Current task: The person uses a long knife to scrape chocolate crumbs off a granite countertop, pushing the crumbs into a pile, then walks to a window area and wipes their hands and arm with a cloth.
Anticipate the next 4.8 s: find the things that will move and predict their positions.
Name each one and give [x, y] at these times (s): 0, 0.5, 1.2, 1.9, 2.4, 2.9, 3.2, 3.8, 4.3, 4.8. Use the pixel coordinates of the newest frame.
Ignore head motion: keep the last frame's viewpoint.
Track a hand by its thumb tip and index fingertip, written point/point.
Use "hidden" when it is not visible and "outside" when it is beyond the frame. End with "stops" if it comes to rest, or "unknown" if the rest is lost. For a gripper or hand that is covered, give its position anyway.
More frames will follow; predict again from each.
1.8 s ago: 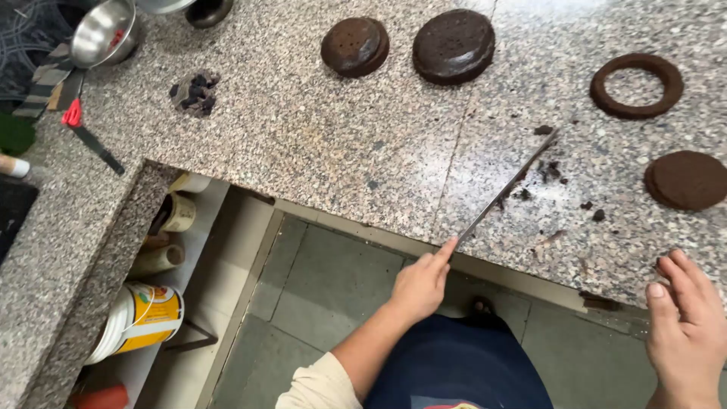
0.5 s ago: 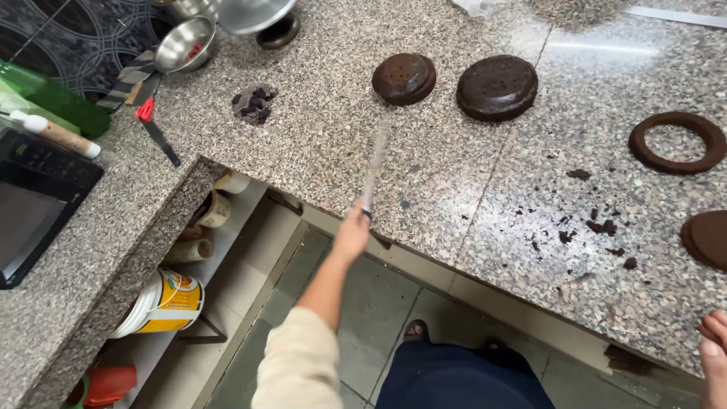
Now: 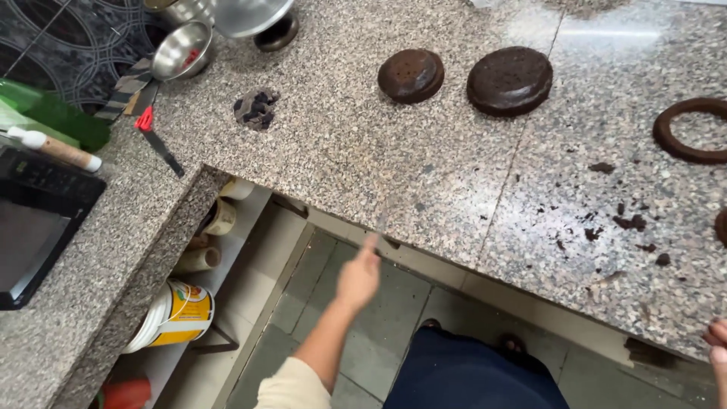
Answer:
long serrated knife with black handle: [382, 216] [366, 229] [522, 213] [449, 233] [533, 249] [544, 232] [558, 219] [360, 243] [468, 231] [480, 236]
small stack of round chocolate cake slices: [721, 226] [721, 226] [721, 226] outside outside outside outside outside outside hidden
chocolate cake crumbs: [620, 224] [620, 224] [614, 227] [600, 226] [600, 233] [611, 237] stops
left hand: [370, 253]/[366, 230] [365, 270]/[356, 247] [470, 253]/[478, 229] [427, 308]/[421, 279] [482, 309]/[479, 279] [481, 275]/[486, 247] [494, 257]/[505, 238] [368, 308]/[360, 283] [429, 309]/[427, 283] [443, 300]/[443, 276]

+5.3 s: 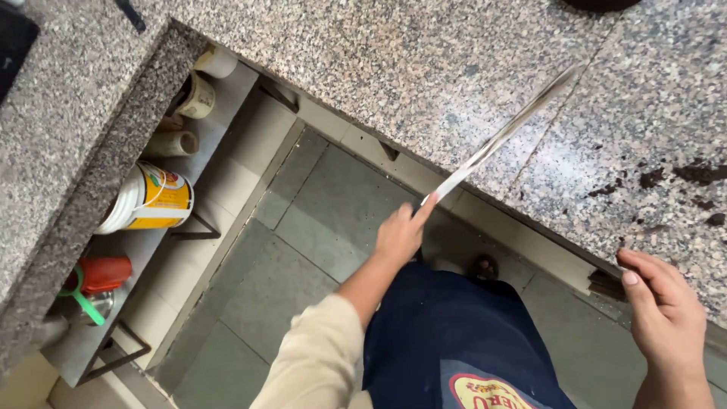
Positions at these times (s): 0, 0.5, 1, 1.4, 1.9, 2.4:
long serrated knife with black handle: [491, 148] [493, 103] [386, 213] [392, 134] [348, 218] [431, 68]
left hand: [418, 225]/[435, 195] [431, 184]/[427, 188] [370, 253]/[371, 271] [384, 187]/[379, 160] [323, 265]/[330, 240] [397, 150]/[401, 167]
right hand: [630, 272]/[628, 259] [628, 262]/[626, 247] [604, 245]/[600, 229] [597, 241]/[594, 224] [614, 252]/[611, 242] [600, 248]/[596, 232]

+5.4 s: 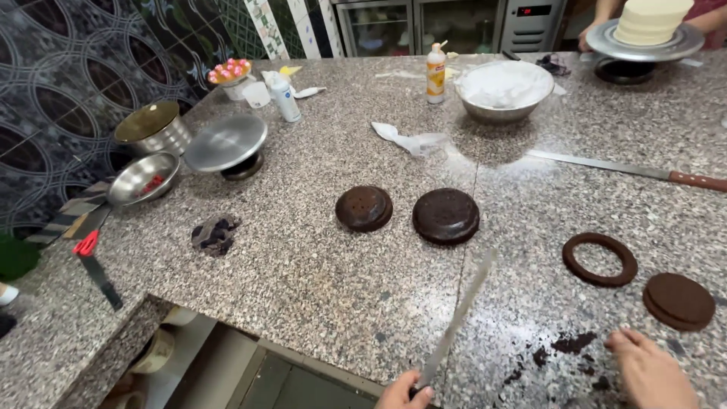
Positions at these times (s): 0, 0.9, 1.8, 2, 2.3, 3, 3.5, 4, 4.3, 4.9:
long serrated knife with black handle: [452, 328] [627, 348] outside outside [659, 399] [593, 328] [597, 327] [653, 397] outside hidden
left hand: [427, 387]/[423, 380] [508, 364]/[512, 352] [518, 379]/[522, 370] [497, 355]/[498, 349] [520, 392]/[527, 381] [499, 358]/[503, 349] [499, 352]/[507, 342] [518, 392]/[527, 390] [542, 405]/[544, 400] [535, 393]/[544, 393]
right hand: [625, 351]/[620, 335] outside/[579, 332] outside/[615, 357] outside/[622, 360] outside/[606, 347] outside/[599, 358] outside/[590, 363] outside/[629, 349] outside/[633, 333] outside/[630, 329]

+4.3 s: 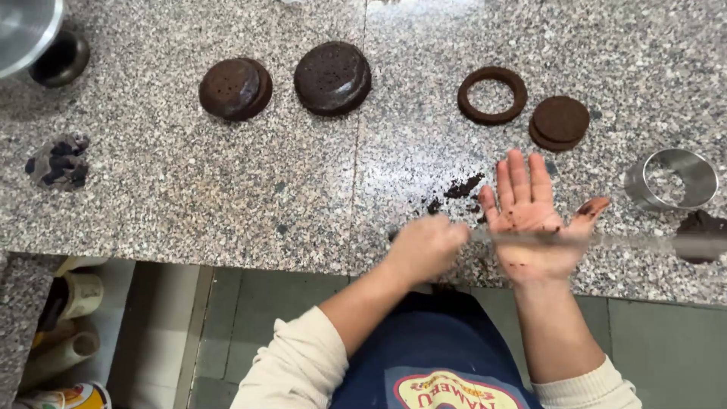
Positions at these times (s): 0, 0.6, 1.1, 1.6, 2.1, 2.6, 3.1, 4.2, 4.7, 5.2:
long serrated knife with black handle: [574, 240] hidden hidden hidden [542, 280] [573, 208] [570, 277] [568, 220] [527, 197] [491, 168]
left hand: [456, 239]/[458, 235] [449, 231]/[456, 229] [443, 227]/[444, 224] [424, 213]/[427, 212] [453, 228]/[461, 223] [476, 209]/[479, 204] [477, 218]/[486, 207] [437, 225]/[440, 216] [425, 216]/[427, 209] [415, 210]/[415, 202]
right hand: [613, 198]/[535, 155] [612, 199]/[533, 152] [590, 204]/[510, 166] [545, 241]/[494, 175] [554, 213]/[461, 273] [537, 229]/[494, 316] [539, 217]/[492, 296] [681, 235]/[574, 162] [653, 218]/[552, 175] [664, 216]/[572, 167]

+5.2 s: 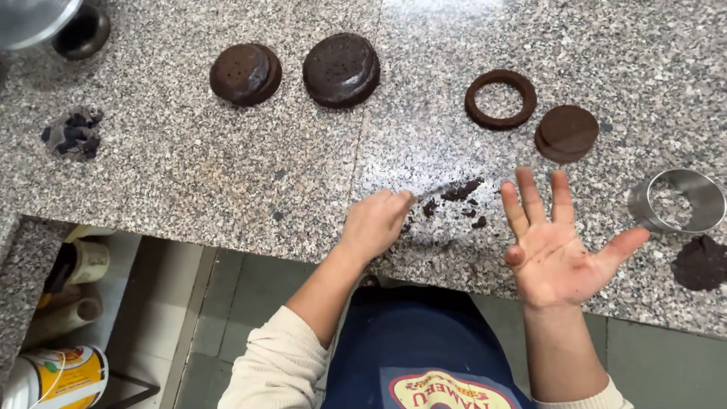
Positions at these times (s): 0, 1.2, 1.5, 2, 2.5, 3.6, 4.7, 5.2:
long serrated knife with black handle: [488, 173] [514, 135] [493, 203] [456, 120] [486, 207] [482, 226] [490, 219] [488, 175]
left hand: [409, 208]/[409, 201] [435, 227]/[440, 224] [444, 234]/[450, 226] [411, 216]/[411, 222] [408, 224]/[414, 217] [430, 242]/[431, 236] [436, 252]/[437, 243] [420, 232]/[413, 228]
right hand: [655, 236]/[562, 179] [630, 227]/[532, 180] [625, 225]/[524, 180] [660, 296]/[549, 247] [517, 301]/[495, 283] [476, 274]/[496, 260] [533, 261]/[524, 206] [557, 255]/[543, 205]

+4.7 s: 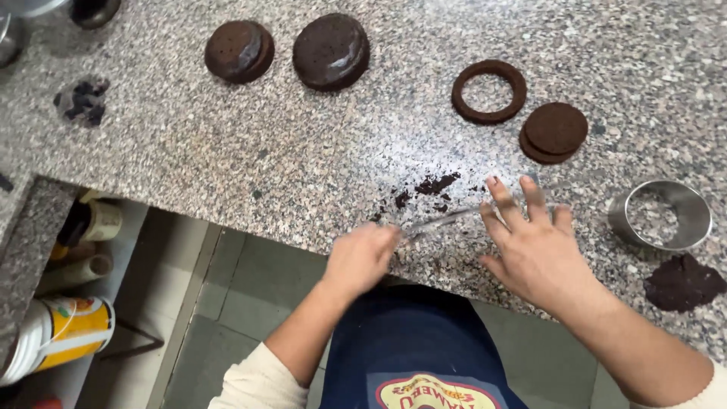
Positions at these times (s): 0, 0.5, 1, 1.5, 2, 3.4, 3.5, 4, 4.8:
long serrated knife with black handle: [452, 216] [454, 171] [451, 180] [446, 223] [446, 246] [433, 167] [401, 171] [280, 186] [313, 205]
left hand: [395, 244]/[398, 236] [381, 223]/[377, 219] [371, 224]/[373, 219] [351, 231]/[350, 223] [381, 251]/[389, 246] [378, 232]/[380, 216] [364, 242]/[365, 217] [278, 270]/[267, 248] [283, 269]/[283, 247]
right hand: [487, 261]/[485, 206] [512, 258]/[504, 206] [489, 261]/[495, 214] [484, 262]/[488, 222] [429, 316]/[423, 304] [547, 254]/[533, 251] [538, 241]/[532, 233] [502, 231]/[496, 222] [417, 276]/[414, 267]

